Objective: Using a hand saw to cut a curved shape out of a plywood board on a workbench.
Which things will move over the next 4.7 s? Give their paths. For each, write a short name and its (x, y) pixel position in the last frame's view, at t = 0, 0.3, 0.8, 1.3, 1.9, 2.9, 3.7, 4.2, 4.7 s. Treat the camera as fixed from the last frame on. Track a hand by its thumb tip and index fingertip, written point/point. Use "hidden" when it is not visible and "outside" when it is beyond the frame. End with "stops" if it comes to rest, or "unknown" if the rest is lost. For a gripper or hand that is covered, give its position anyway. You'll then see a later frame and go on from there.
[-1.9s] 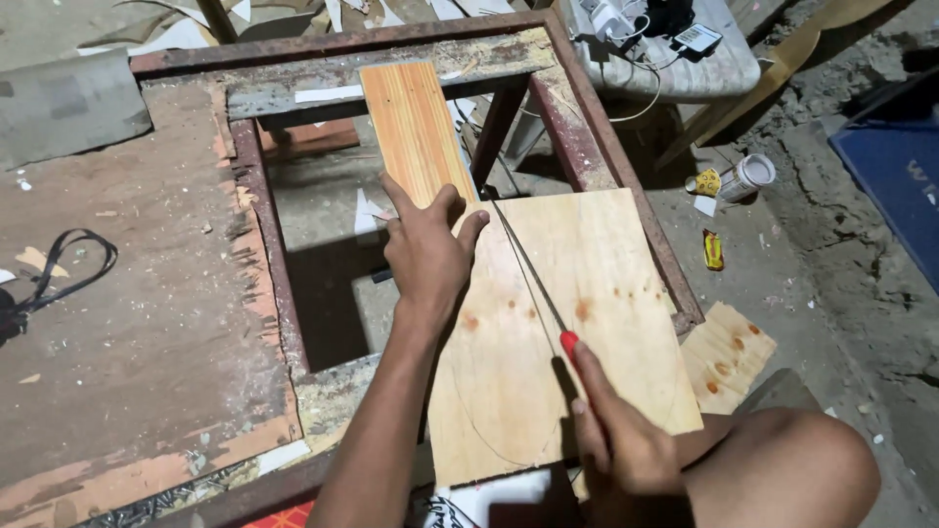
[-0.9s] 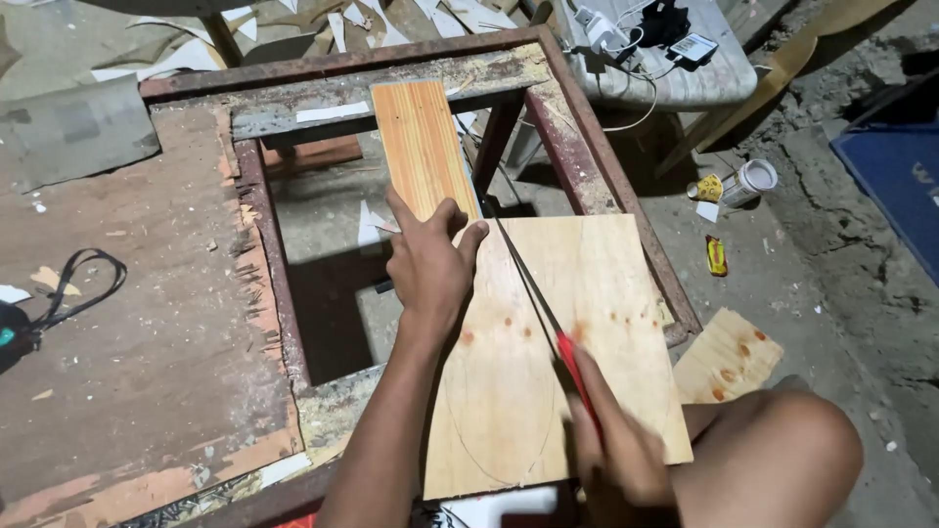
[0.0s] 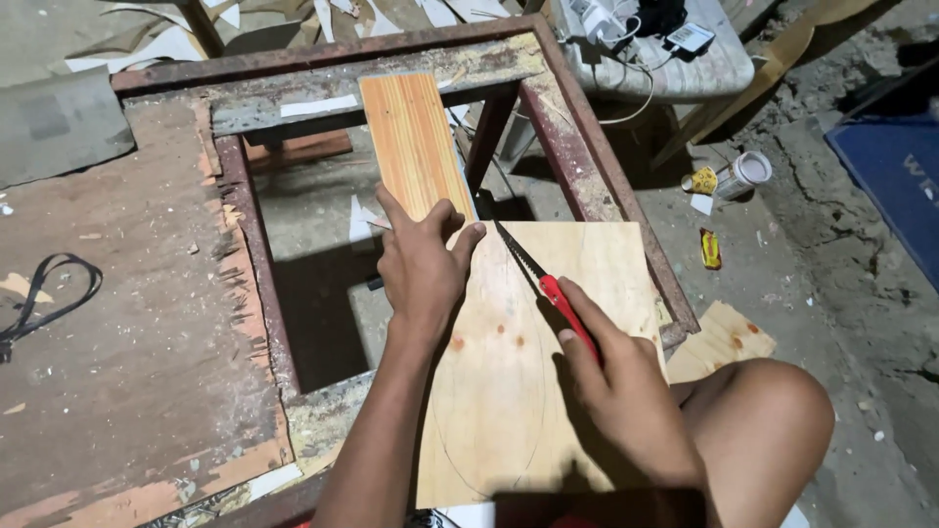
red-handled hand saw: (549, 285) (533, 301) (523, 280) (553, 346) (529, 310) (507, 243) (529, 242) (604, 399) (582, 358)
left hand: (478, 220)/(456, 231) (477, 222)/(455, 227) (477, 221)/(454, 229) (477, 220)/(454, 229) (475, 217)/(449, 224) (468, 212)/(447, 197) (486, 218)/(456, 208) stops
right hand: (568, 334)/(558, 279) (545, 369)/(546, 301) (530, 349)/(534, 281) (578, 413)/(560, 352) (537, 375)/(537, 310) (522, 266)/(504, 250) (533, 303)/(545, 258) (642, 463)/(632, 411) unknown

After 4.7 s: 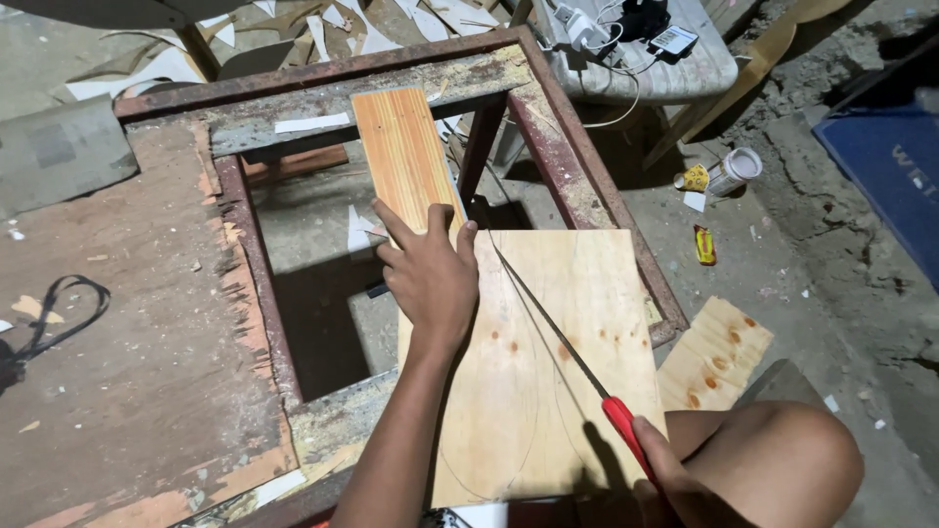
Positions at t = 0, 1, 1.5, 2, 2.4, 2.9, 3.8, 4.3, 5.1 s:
red-handled hand saw: (573, 364) (504, 255) (506, 275) (512, 276) (522, 285) (556, 324) (621, 330) (607, 364) (603, 366)
plywood board with drawn curves: (537, 362) (526, 365) (529, 363) (536, 362) (544, 371) (592, 415) (508, 336) (518, 329) (513, 320)
left hand: (470, 227)/(446, 222) (465, 221)/(442, 222) (458, 222)/(447, 234) (466, 229)/(447, 236) (468, 254)/(442, 247) (499, 258)/(464, 256) (460, 189)/(424, 193) (457, 211)/(422, 198) (454, 203)/(421, 195)

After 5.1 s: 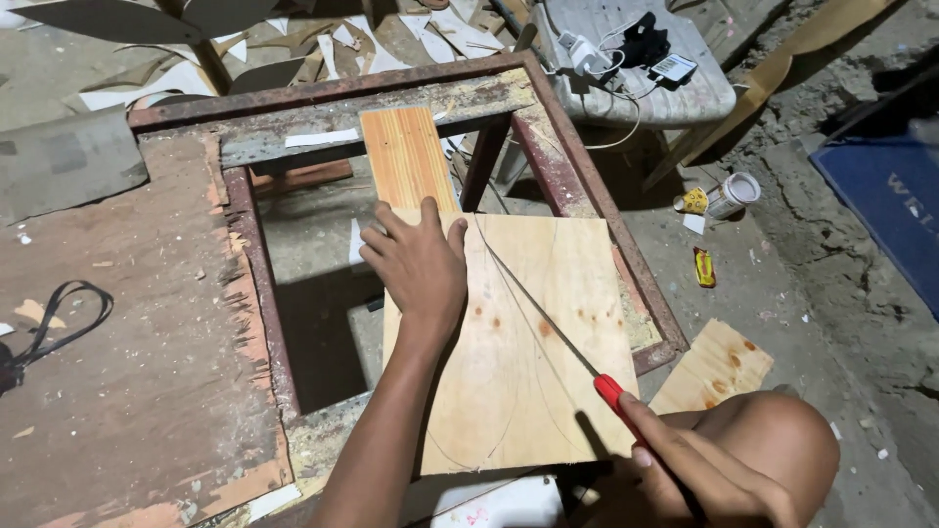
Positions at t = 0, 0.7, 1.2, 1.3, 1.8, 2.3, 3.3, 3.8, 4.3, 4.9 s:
red-handled hand saw: (605, 386) (592, 298) (494, 232) (494, 236) (493, 252) (494, 251) (739, 97) (619, 360) (624, 348) (581, 260)
plywood board with drawn curves: (514, 337) (523, 340) (519, 340) (509, 342) (528, 336) (530, 334) (556, 417) (502, 327) (515, 324) (518, 326)
left hand: (458, 220)/(426, 212) (457, 216)/(422, 210) (456, 218)/(424, 216) (458, 217)/(424, 213) (455, 215)/(427, 220) (458, 216)/(432, 224) (472, 259)/(442, 236) (434, 225)/(387, 194) (451, 241)/(411, 208) (452, 241)/(418, 210)
right hand: (652, 453)/(646, 422) (617, 317)/(587, 270) (488, 224)/(479, 235) (494, 249)/(485, 255) (500, 281)/(508, 253) (500, 289)/(508, 264) (750, 248)/(729, 142) (681, 431)/(668, 373) (678, 413)/(672, 364) (630, 298)/(592, 263)

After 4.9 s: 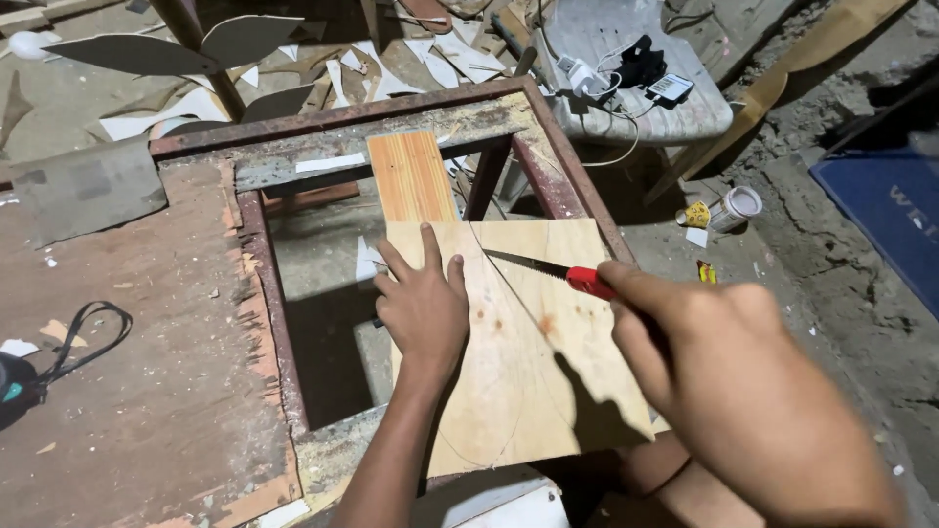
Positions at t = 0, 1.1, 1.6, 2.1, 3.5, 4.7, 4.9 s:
red-handled hand saw: (578, 277) (502, 290) (499, 235) (520, 281) (612, 348) (634, 333) (619, 328)
plywood board with drawn curves: (521, 340) (517, 340) (519, 355) (530, 351) (522, 324) (530, 319) (529, 319)
left hand: (456, 257)/(423, 227) (458, 258)/(425, 230) (471, 274)/(435, 243) (472, 277)/(434, 244) (444, 245)/(408, 222) (468, 246)/(411, 216) (469, 244)/(414, 212)
right hand: (624, 314)/(589, 280) (516, 344)/(519, 304) (527, 230)/(509, 239) (536, 355)/(543, 308) (673, 417)/(658, 362) (703, 392)/(688, 352) (682, 385)/(669, 342)

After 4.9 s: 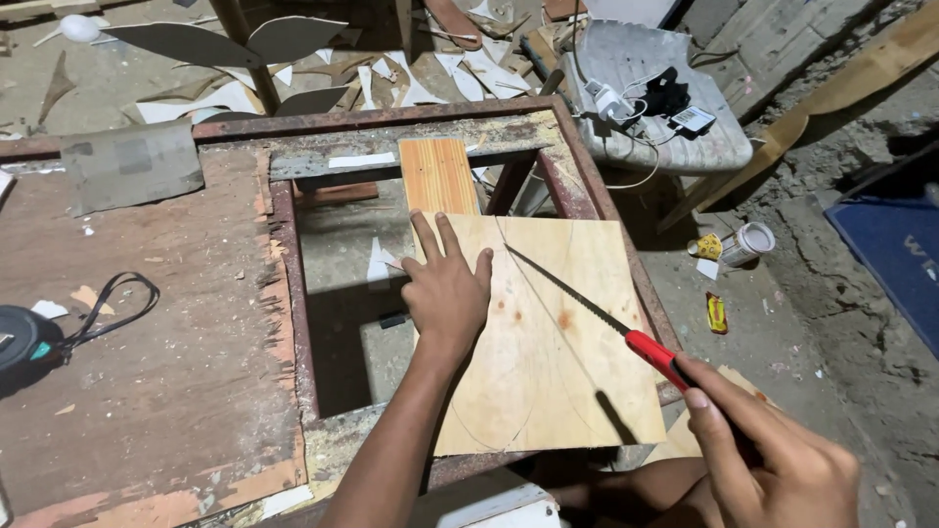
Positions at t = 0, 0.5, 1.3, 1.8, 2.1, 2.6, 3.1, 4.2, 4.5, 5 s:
red-handled hand saw: (637, 340) (610, 284) (529, 272) (530, 273) (519, 270) (520, 276) (595, 291) (649, 284) (616, 271) (615, 270)
right hand: (696, 400)/(686, 358) (664, 326)/(627, 293) (539, 305)/(535, 272) (532, 309)/(537, 320) (506, 317)/(511, 330) (515, 324)/(514, 325) (617, 362)/(625, 311) (698, 323)/(680, 281) (665, 289)/(650, 259) (667, 284)/(650, 266)

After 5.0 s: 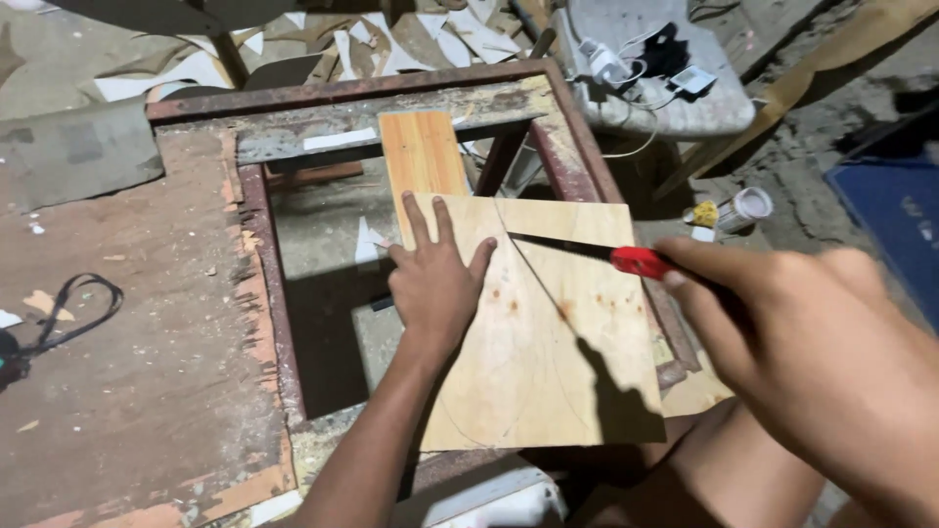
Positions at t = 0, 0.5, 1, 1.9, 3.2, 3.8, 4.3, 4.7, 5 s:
red-handled hand saw: (622, 258) (607, 235) (529, 244) (522, 275) (540, 263) (631, 274) (648, 378) (650, 364) (631, 296)
left hand: (493, 240)/(435, 198) (493, 239)/(433, 200) (493, 238)/(433, 199) (482, 221)/(477, 187) (482, 199)/(474, 184) (489, 208)/(477, 197) (504, 205)/(489, 203) (507, 207)/(500, 206) (506, 203)/(498, 209)
right hand: (681, 275)/(660, 253) (624, 233)/(603, 223) (543, 282)/(540, 255) (518, 320)/(521, 330) (543, 312)/(544, 324) (642, 335)/(638, 293) (686, 444)/(665, 396) (705, 434)/(677, 372) (689, 345)/(640, 294)

